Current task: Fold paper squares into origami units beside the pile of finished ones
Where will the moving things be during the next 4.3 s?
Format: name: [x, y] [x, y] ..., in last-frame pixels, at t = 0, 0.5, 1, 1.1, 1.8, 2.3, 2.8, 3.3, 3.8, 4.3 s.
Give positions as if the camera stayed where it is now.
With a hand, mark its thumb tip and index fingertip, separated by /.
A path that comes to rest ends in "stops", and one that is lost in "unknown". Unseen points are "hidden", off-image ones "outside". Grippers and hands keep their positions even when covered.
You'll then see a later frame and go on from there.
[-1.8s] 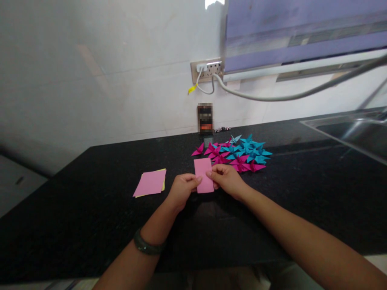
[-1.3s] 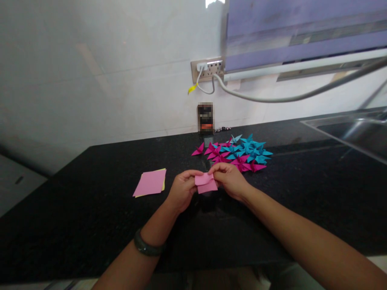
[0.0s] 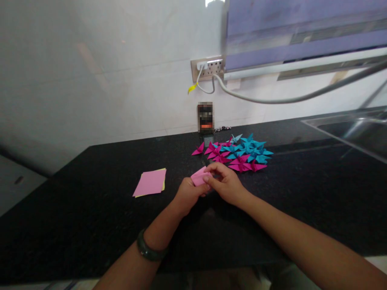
light pink folded paper: [201, 176] [205, 187] [207, 187] [207, 187] [208, 187] [208, 189] [210, 186] [210, 184] [210, 188] [209, 176]
left hand: [213, 185]/[212, 184] [204, 178]/[205, 177] [204, 181]/[207, 180] [205, 181]/[207, 180] [207, 181]/[208, 179] [203, 180]/[205, 178] [208, 180]/[206, 190] [210, 185]/[198, 197] [205, 181]/[205, 187] [202, 177]/[203, 183]
right hand: [206, 178]/[206, 173] [206, 181]/[207, 183] [207, 179]/[207, 182] [207, 179]/[207, 182] [208, 179]/[209, 181] [206, 178]/[208, 180] [209, 174]/[210, 179] [210, 172]/[213, 178] [206, 178]/[211, 185] [201, 187]/[202, 185]

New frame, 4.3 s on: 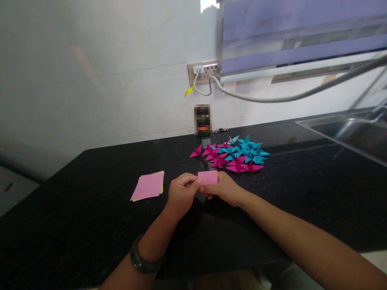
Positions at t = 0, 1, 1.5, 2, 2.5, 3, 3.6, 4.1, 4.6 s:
light pink folded paper: [207, 178] [205, 180] [202, 178] [202, 170] [200, 173] [202, 183] [200, 191] [196, 193] [198, 194]
left hand: [201, 180]/[201, 185] [198, 178]/[198, 185] [201, 178]/[198, 191] [196, 174]/[198, 173] [191, 174]/[196, 172] [198, 182]/[198, 177] [202, 184]/[206, 183] stops
right hand: [200, 189]/[201, 187] [203, 181]/[210, 184] [206, 174]/[211, 182] [209, 171]/[207, 176] [207, 176]/[203, 176] [202, 187]/[199, 178] [209, 178]/[201, 173] [210, 186]/[198, 186] [212, 186]/[199, 188]

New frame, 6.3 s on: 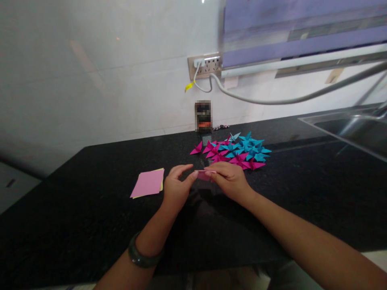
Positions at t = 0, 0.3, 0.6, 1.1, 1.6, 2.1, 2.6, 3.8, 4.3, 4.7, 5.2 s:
light pink folded paper: [206, 175] [199, 172] [204, 178] [200, 186] [197, 184] [197, 186] [197, 185] [200, 180] [207, 176] [201, 177] [201, 178]
left hand: [196, 172]/[194, 170] [196, 171]/[196, 178] [201, 176]/[202, 180] [200, 179]/[204, 179] [198, 177]/[201, 175] [197, 179]/[201, 176] [200, 176]/[203, 177] [198, 174]/[197, 173] [201, 177]/[200, 181] [198, 171]/[199, 179] [199, 171]/[200, 178]
right hand: [208, 174]/[204, 173] [202, 188]/[198, 190] [209, 166]/[210, 163] [206, 178]/[202, 179] [205, 187]/[197, 182] [207, 186]/[197, 183] [207, 187]/[197, 184] [208, 173]/[211, 181] [203, 177]/[208, 182] [209, 166]/[206, 178] [200, 185]/[201, 180]

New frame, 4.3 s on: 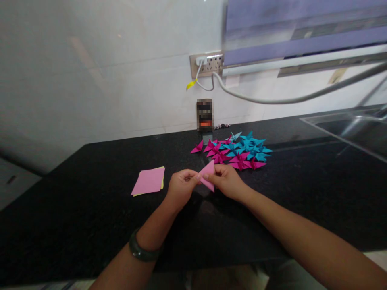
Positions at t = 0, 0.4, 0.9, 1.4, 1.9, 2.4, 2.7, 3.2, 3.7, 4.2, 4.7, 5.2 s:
light pink folded paper: [208, 175] [202, 175] [201, 176] [200, 176] [207, 174] [207, 183] [208, 179] [208, 168] [205, 175] [205, 177] [202, 168] [205, 172]
left hand: [202, 175]/[201, 179] [199, 170]/[200, 177] [200, 170]/[201, 177] [199, 169]/[200, 176] [201, 172]/[201, 182] [204, 175]/[208, 181] [202, 173]/[204, 179] [204, 174]/[204, 178] [209, 177]/[209, 185] [195, 167]/[203, 183] [202, 173]/[202, 181] [206, 177]/[206, 185]
right hand: [204, 176]/[209, 180] [210, 164]/[207, 176] [201, 183]/[201, 178] [203, 181]/[200, 177] [208, 177]/[204, 176] [211, 177]/[205, 175] [210, 170]/[207, 165] [206, 170]/[211, 171] [206, 174]/[211, 176] [205, 175]/[210, 178] [202, 176]/[209, 177] [208, 168]/[208, 171]

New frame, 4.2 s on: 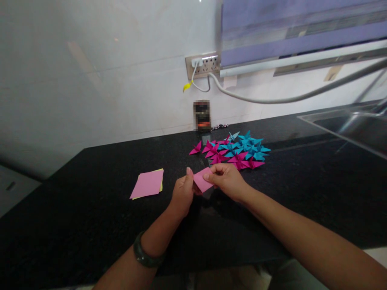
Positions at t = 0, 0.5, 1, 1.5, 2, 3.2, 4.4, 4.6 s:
light pink folded paper: [203, 179] [201, 169] [204, 174] [203, 177] [203, 175] [205, 177] [202, 181] [202, 182]
left hand: [193, 169]/[202, 185] [201, 175]/[201, 182] [205, 178]/[205, 187] [205, 178]/[206, 182] [199, 173]/[196, 175] [201, 174]/[202, 173] stops
right hand: [203, 177]/[208, 179] [200, 178]/[207, 178] [206, 170]/[206, 172] [206, 171]/[207, 172] [206, 173]/[211, 167] [208, 174]/[203, 169] [208, 179]/[203, 178] [208, 182]/[202, 182]

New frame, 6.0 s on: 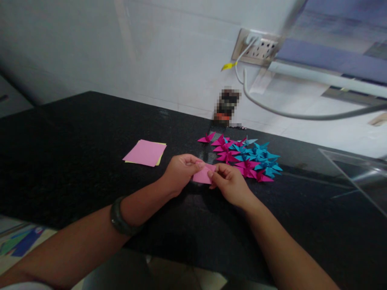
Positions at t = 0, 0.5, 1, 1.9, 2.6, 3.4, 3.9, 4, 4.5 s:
light pink folded paper: [204, 173] [212, 178] [204, 166] [206, 166] [211, 171] [211, 168] [211, 164] [210, 162] [212, 161]
left hand: [208, 165]/[203, 165] [213, 175]/[208, 180] [205, 162]/[201, 170] [209, 164]/[205, 170] [212, 174]/[209, 178] [210, 170]/[210, 168] [209, 166]/[206, 163] stops
right hand: [208, 173]/[213, 180] [213, 170]/[213, 176] [212, 180]/[207, 170] [213, 167]/[213, 173] [207, 171]/[213, 174] [215, 169]/[211, 169] [213, 172]/[211, 166] [213, 172]/[212, 168] [216, 168]/[213, 171]

